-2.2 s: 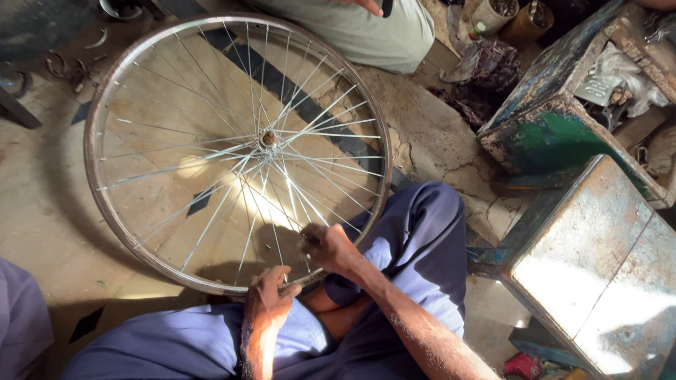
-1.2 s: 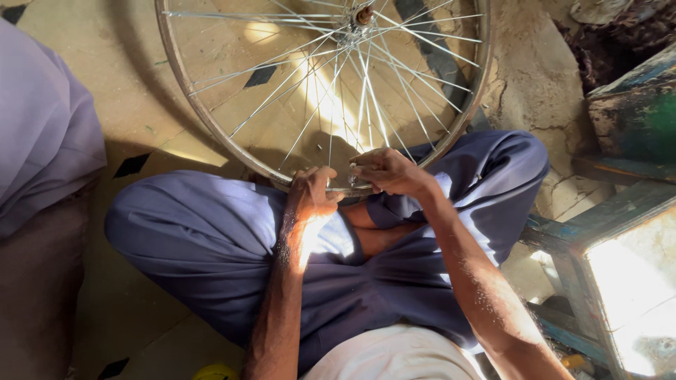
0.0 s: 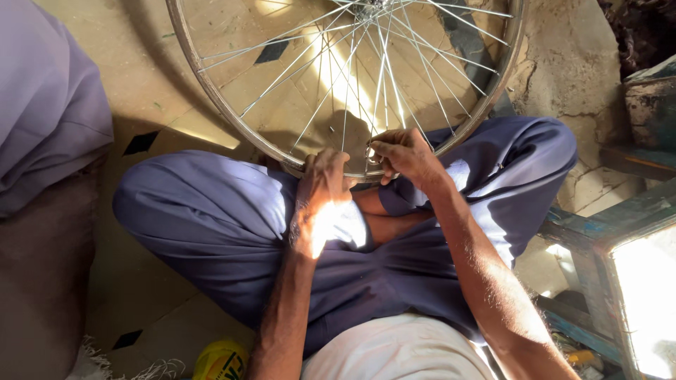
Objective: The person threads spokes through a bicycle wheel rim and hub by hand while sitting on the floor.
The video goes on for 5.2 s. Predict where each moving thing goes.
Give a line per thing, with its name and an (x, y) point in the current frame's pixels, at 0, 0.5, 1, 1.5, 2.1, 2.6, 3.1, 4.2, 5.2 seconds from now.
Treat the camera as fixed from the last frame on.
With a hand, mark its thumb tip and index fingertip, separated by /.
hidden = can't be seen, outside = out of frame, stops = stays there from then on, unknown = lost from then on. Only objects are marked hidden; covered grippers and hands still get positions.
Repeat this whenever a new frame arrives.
left hand: (347, 183)/(343, 157) (366, 175)/(349, 135) (364, 184)/(353, 142) (363, 180)/(355, 151) (354, 165)/(357, 139) (356, 157)/(363, 140) (354, 154)/(364, 129) (355, 141)/(359, 143) (358, 156)/(357, 151)
right hand: (373, 143)/(368, 147) (365, 150)/(363, 160) (363, 147)/(356, 145) (365, 143)/(363, 133) (371, 170)/(367, 164) (374, 155)/(374, 139) (374, 159)/(372, 134) (366, 142)/(364, 134) (373, 153)/(374, 146)

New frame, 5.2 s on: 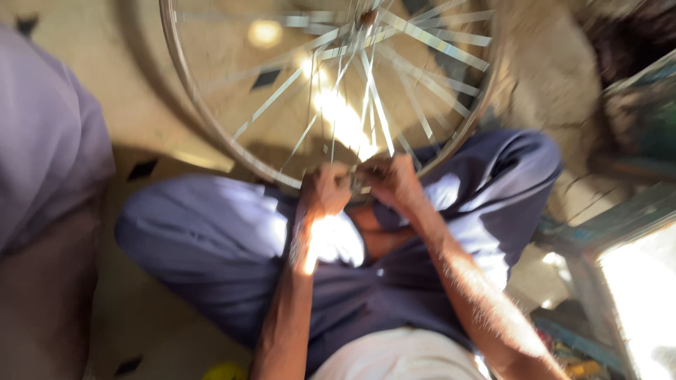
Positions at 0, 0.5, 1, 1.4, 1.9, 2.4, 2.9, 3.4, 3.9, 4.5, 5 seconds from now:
spoked bicycle wheel: (346, 34) (360, 43) (369, 37) (369, 40) (368, 47) (363, 45) (357, 52) (353, 56) (362, 40) (351, 37) (356, 38)
small round metal spoke key: (356, 178) (361, 185) (365, 188) (367, 178) (363, 192) (366, 161) (377, 182) (362, 191) (379, 178) (374, 180) (368, 169)
left hand: (347, 177)/(347, 173) (352, 180)/(350, 183) (352, 181)/(338, 175) (342, 186)/(341, 175) (358, 215)/(352, 183) (353, 209)/(351, 172) (359, 210)/(355, 179) (359, 213)/(355, 184) (367, 209)/(367, 175) (358, 209)/(360, 180) (350, 200)/(356, 170)
right hand: (361, 174)/(362, 168) (358, 184)/(361, 181) (369, 188)/(357, 167) (356, 184)/(363, 176) (360, 195)/(359, 189) (350, 176)/(362, 165) (366, 196)/(374, 190) (359, 194)/(375, 190) (366, 194)/(367, 172) (371, 189)/(373, 185) (355, 182)/(353, 167)

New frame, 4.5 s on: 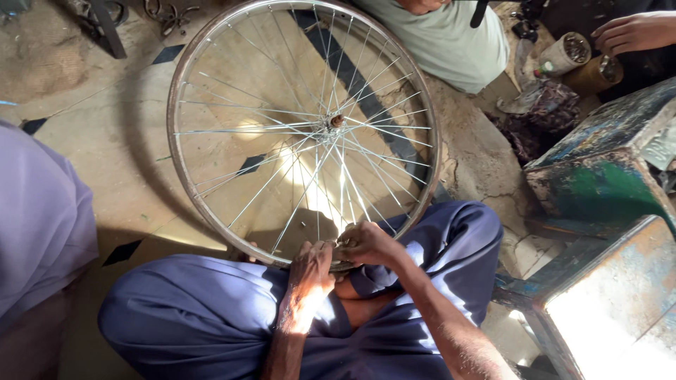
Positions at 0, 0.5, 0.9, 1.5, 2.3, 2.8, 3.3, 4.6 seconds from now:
spoked bicycle wheel: (319, 130) (321, 131) (323, 134) (323, 130) (327, 122) (298, 130) (306, 129) (310, 133)
small round metal spoke key: (343, 244) (337, 234) (310, 248) (313, 240) hidden hidden hidden (312, 241)
left hand: (330, 273)/(331, 246) (323, 264)/(327, 236) (301, 271)/(300, 250) (300, 266)/(302, 235) (273, 200)/(248, 158) (264, 205)/(253, 200) (260, 192)/(256, 191) (305, 222)/(304, 224)
right hand: (341, 252)/(342, 249) (326, 246)/(323, 233) (307, 252)/(307, 249) (302, 239)/(314, 238) (314, 237)/(306, 235) (289, 241)/(295, 228) (300, 239)/(309, 235) (309, 230)/(311, 223)

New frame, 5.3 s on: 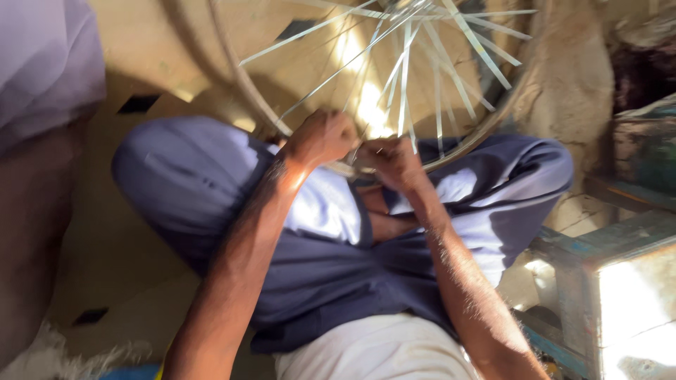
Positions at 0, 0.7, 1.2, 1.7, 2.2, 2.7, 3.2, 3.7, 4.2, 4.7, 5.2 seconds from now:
spoked bicycle wheel: (393, 17) (408, 7) (415, 9) (401, 13) (402, 10) (402, 9) (402, 8) (404, 10) (405, 12) (403, 8) (401, 4)
small round metal spoke key: (356, 157) (356, 149) (399, 123) (358, 147) (334, 152) (334, 150) (335, 151) (336, 152) (336, 152) (333, 151) (404, 120)
left hand: (352, 139)/(346, 140) (354, 139)/(355, 141) (350, 135)/(357, 131) (341, 116)/(346, 114) (346, 110)/(346, 108) (349, 108)/(347, 107) (350, 108)/(348, 104) (351, 100)/(337, 52) (344, 98)/(329, 39) (350, 101)/(339, 49) (351, 114)/(345, 109)
right hand: (364, 158)/(360, 149) (353, 152)/(357, 157) (422, 119)/(407, 119) (355, 160)/(353, 152) (344, 163)/(328, 140) (348, 159)/(328, 133) (343, 165)/(329, 139) (337, 161)/(331, 141) (331, 168)/(335, 153) (334, 166)/(327, 134) (423, 109)/(409, 114)

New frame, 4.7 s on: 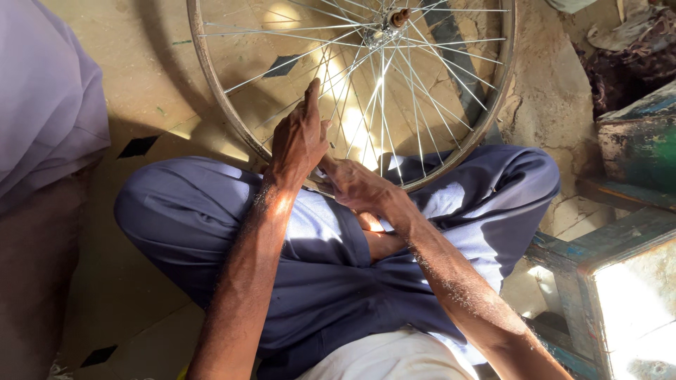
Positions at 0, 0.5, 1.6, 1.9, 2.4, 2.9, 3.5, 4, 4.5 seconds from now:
spoked bicycle wheel: (368, 34) (364, 31) (378, 36) (375, 35) (373, 36) (370, 40) (392, 30) (371, 16) (382, 21)
small round metal spoke key: (320, 172) (380, 136) (325, 171) (326, 167) (340, 149) (416, 140) (379, 173) (359, 169) (323, 174)
left hand: (329, 123)/(313, 77) (332, 135)/(325, 132) (330, 129)/(329, 124) (329, 128)/(327, 128) (327, 129)/(326, 128) (362, 146)/(355, 127) (367, 144)/(364, 143) (354, 136)/(351, 130) (340, 117)/(337, 114)
right hand: (322, 186)/(312, 156) (397, 124)/(384, 130) (334, 182)/(334, 169) (332, 177)/(325, 162) (352, 166)/(339, 150) (398, 160)/(400, 150) (401, 194)/(368, 174) (373, 183)/(359, 173) (330, 185)/(328, 178)

